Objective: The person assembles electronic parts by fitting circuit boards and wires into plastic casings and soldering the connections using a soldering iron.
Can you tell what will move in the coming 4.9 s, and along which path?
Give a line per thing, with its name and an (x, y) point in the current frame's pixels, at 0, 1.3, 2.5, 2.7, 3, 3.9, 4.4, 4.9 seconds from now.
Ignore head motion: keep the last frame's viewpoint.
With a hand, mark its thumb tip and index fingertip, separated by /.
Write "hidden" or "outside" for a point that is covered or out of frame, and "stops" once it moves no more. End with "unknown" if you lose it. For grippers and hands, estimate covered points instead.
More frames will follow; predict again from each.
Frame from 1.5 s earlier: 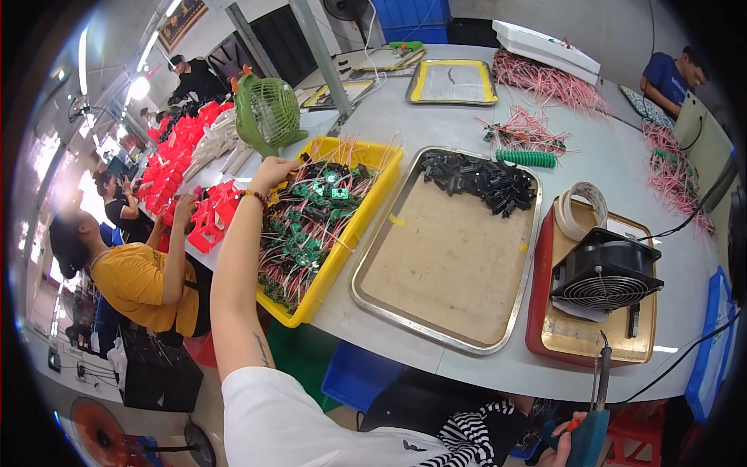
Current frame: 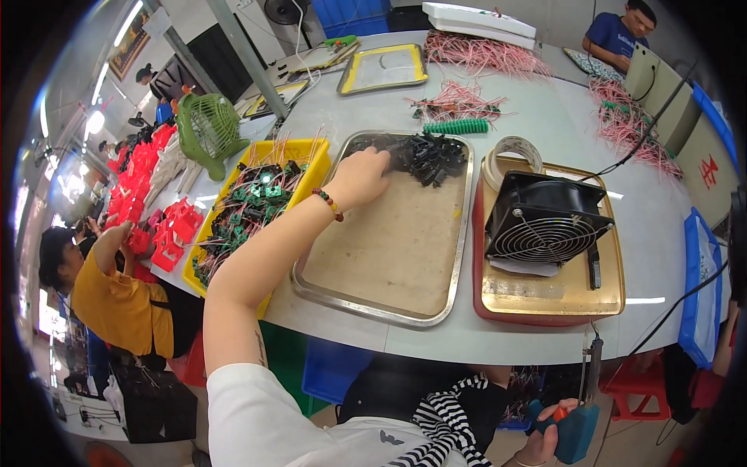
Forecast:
teal soldering gun with orange trigger: (580, 418) (577, 412) (571, 411) (572, 411) (572, 411) (570, 409) (577, 417) (645, 304)
left hand: (387, 180)/(382, 166) (274, 120)/(253, 135) (302, 164)/(297, 162) (300, 152)/(291, 152) (329, 131)/(327, 125) (294, 159)/(285, 157) (255, 138)/(255, 140) (203, 287)/(203, 285)
right hand: (547, 423)/(577, 401) (542, 421)/(570, 398) (534, 418)/(562, 396) (537, 416)/(562, 397) (549, 407)/(558, 397) (538, 420)/(562, 395) (549, 420)/(568, 400) (645, 333)/(656, 307)

